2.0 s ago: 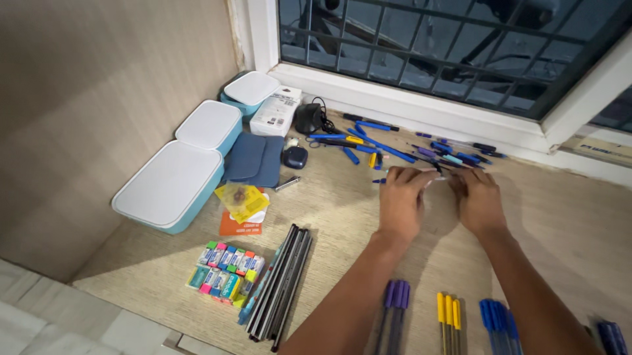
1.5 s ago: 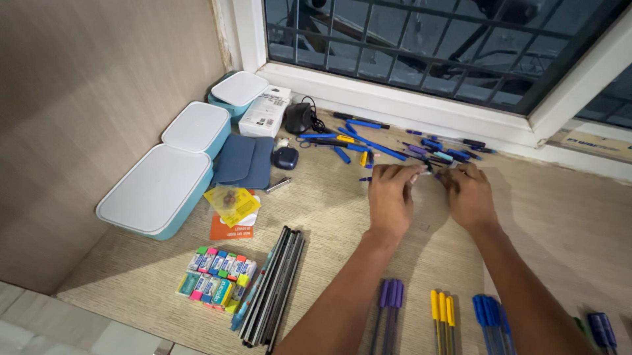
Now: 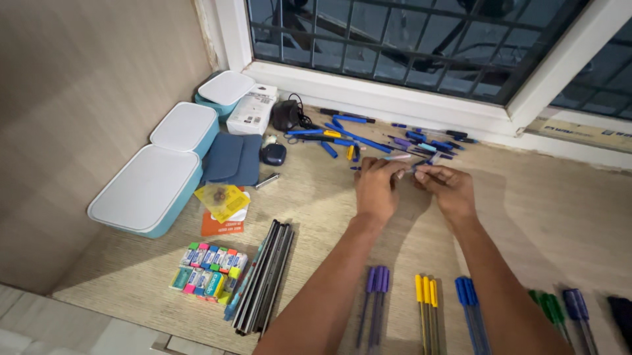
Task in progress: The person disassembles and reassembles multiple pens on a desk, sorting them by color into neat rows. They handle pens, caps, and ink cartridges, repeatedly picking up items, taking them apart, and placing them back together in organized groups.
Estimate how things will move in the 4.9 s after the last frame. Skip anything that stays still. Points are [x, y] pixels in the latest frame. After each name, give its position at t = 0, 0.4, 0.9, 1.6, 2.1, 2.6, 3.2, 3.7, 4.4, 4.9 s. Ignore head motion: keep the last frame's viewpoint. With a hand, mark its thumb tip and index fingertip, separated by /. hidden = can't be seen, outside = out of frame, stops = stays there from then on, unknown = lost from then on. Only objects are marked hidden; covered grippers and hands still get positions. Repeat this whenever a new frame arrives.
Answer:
right hand: [419, 176]/[418, 170] [418, 178]/[418, 172] [419, 170]/[416, 183] [423, 167]/[423, 191] [419, 175]/[414, 182] [419, 174]/[413, 177] [418, 171]/[416, 184] [420, 179]/[416, 174] [421, 172]/[416, 176] [422, 170]/[417, 182]

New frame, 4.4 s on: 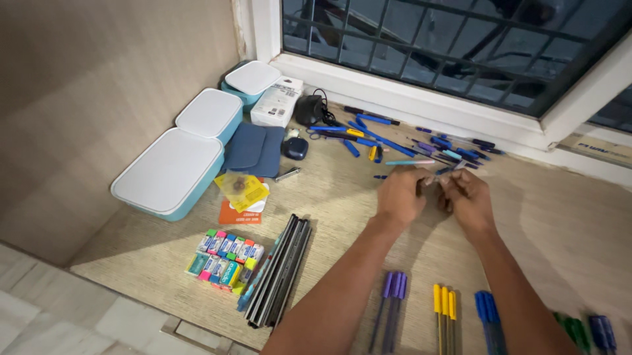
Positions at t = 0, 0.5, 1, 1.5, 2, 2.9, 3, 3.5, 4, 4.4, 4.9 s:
clear pen with purple-blue cap: [408, 178] [409, 177] [412, 177] [407, 175] [410, 176] [439, 155] [431, 163] [426, 154] [427, 167] [422, 173] [417, 177]
left hand: [419, 194]/[430, 178] [417, 188]/[430, 178] [419, 195]/[436, 179] [415, 190]/[430, 175] [419, 193]/[433, 177] [425, 158]/[401, 151] [428, 166]/[420, 159] [420, 153]/[426, 163] [430, 167]/[427, 163] [422, 176]/[430, 166] [411, 178]/[420, 175]
right hand: [445, 179]/[438, 182] [446, 178]/[439, 189] [448, 178]/[442, 191] [441, 181]/[436, 187] [442, 178]/[438, 191] [468, 167]/[459, 177] [456, 175]/[448, 186] [451, 180]/[458, 158] [456, 171]/[460, 173] [474, 169]/[481, 163] [444, 182]/[440, 175]

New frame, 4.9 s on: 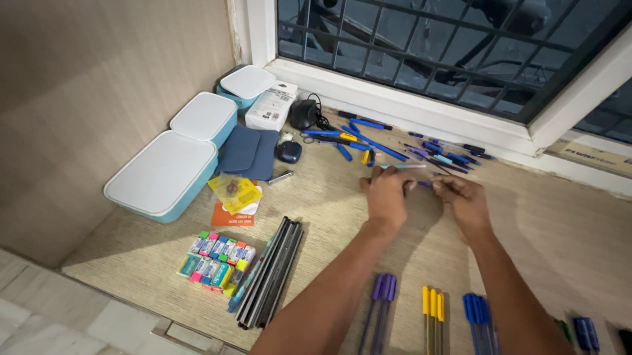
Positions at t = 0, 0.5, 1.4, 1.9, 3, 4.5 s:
clear pen with purple-blue cap: [410, 182] [416, 210] [610, 295] outside outside hidden
left hand: [405, 183]/[413, 181] [416, 211]/[419, 208] [514, 293]/[533, 251] outside [608, 334]/[618, 336] [378, 155]/[376, 151]
right hand: [437, 188]/[433, 181] [434, 210]/[432, 205] [607, 252]/outside outside outside [409, 180]/[402, 152]

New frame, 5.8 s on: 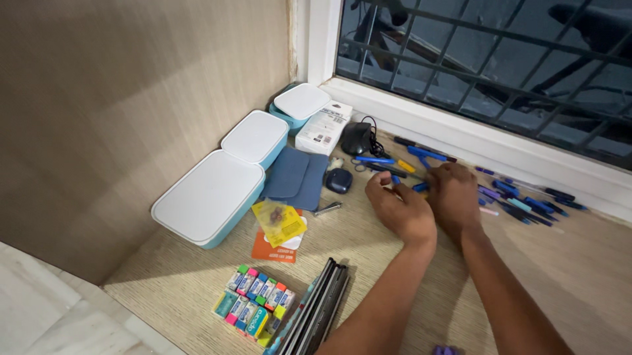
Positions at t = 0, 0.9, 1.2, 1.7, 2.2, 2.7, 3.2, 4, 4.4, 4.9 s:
yellowish pen barrel: hidden hidden [442, 146] [413, 149] [382, 152] [414, 159] [424, 222] [469, 295] [472, 298] [463, 293]
yellow pen cap: hidden hidden hidden hidden [457, 177] [458, 257] [461, 257] [548, 338] [542, 332] [531, 311]
left hand: [396, 184]/[388, 174] [398, 183]/[394, 174] [409, 175]/[405, 167] [405, 160]/[412, 162] [395, 158]/[402, 160] [424, 173]/[426, 184] [432, 245]/[430, 252] [447, 308]/[454, 300] [452, 313]/[456, 304] [447, 309]/[451, 300]
right hand: [430, 178]/[429, 173] [436, 182]/[440, 179] [453, 169]/[458, 165] [454, 171]/[455, 172] [456, 180]/[461, 183] [467, 257]/[455, 265] [471, 247]/[462, 263] [541, 333]/[529, 311] [540, 326]/[528, 311] [536, 324]/[547, 319]

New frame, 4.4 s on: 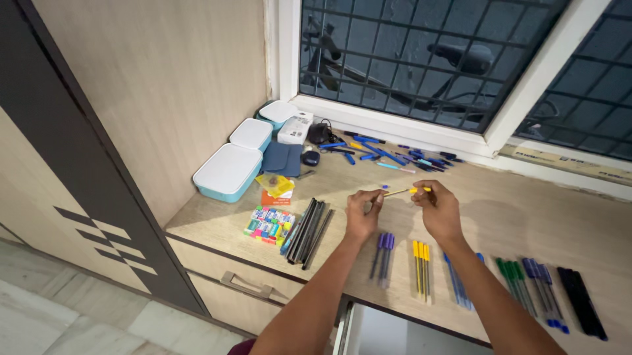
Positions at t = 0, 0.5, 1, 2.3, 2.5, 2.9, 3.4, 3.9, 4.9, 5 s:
yellowish pen barrel: [393, 193] [389, 192] [388, 193] [430, 184] [459, 227] [439, 273] [428, 271] stops
yellow pen cap: [420, 189] [419, 188] [445, 184] [454, 173] [474, 208] [444, 250] [430, 254] stops
small blue pen plug: [385, 186] [385, 186] [385, 186] [385, 186] [385, 186] [385, 186] [385, 186] [385, 186] [400, 168] [400, 166]
left hand: [382, 197]/[383, 192] [379, 195]/[380, 190] [378, 196]/[379, 191] [368, 192]/[371, 196] [395, 208]/[384, 212] [401, 254]/[412, 255] [401, 213]/[398, 212] [380, 210]/[376, 206] [390, 176]/[387, 172] [391, 176]/[385, 170]
right hand: [420, 188]/[415, 185] [422, 194]/[427, 191] [431, 182]/[439, 178] [442, 175]/[449, 167] [463, 216]/[472, 209] [439, 261]/[447, 250] [437, 260]/[439, 246] [465, 234]/[459, 230] [418, 187]/[408, 170] [417, 184]/[404, 165]

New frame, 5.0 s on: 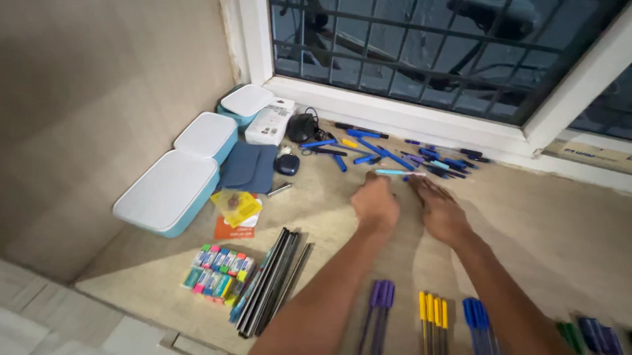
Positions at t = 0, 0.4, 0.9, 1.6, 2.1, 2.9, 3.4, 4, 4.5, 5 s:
clear pen with dark blue cap: [457, 151] [457, 151] [457, 151] [457, 151] [453, 143] [447, 128] [440, 159] [393, 158] [396, 158] [395, 150]
left hand: [393, 194]/[386, 185] [388, 186]/[387, 179] [389, 180]/[389, 174] [393, 174]/[394, 171] [393, 173]/[395, 171] [399, 161]/[395, 155] [421, 174]/[419, 156] [390, 157]/[399, 151] [401, 153]/[401, 145] [403, 148]/[404, 139]
right hand: [428, 204]/[412, 176] [431, 188]/[430, 167] [422, 171]/[427, 167] [474, 153]/[464, 146] [452, 153]/[450, 153] [445, 120]/[449, 119] [439, 156]/[435, 159] [470, 174]/[472, 166] [468, 173]/[474, 171] [467, 174]/[470, 174]

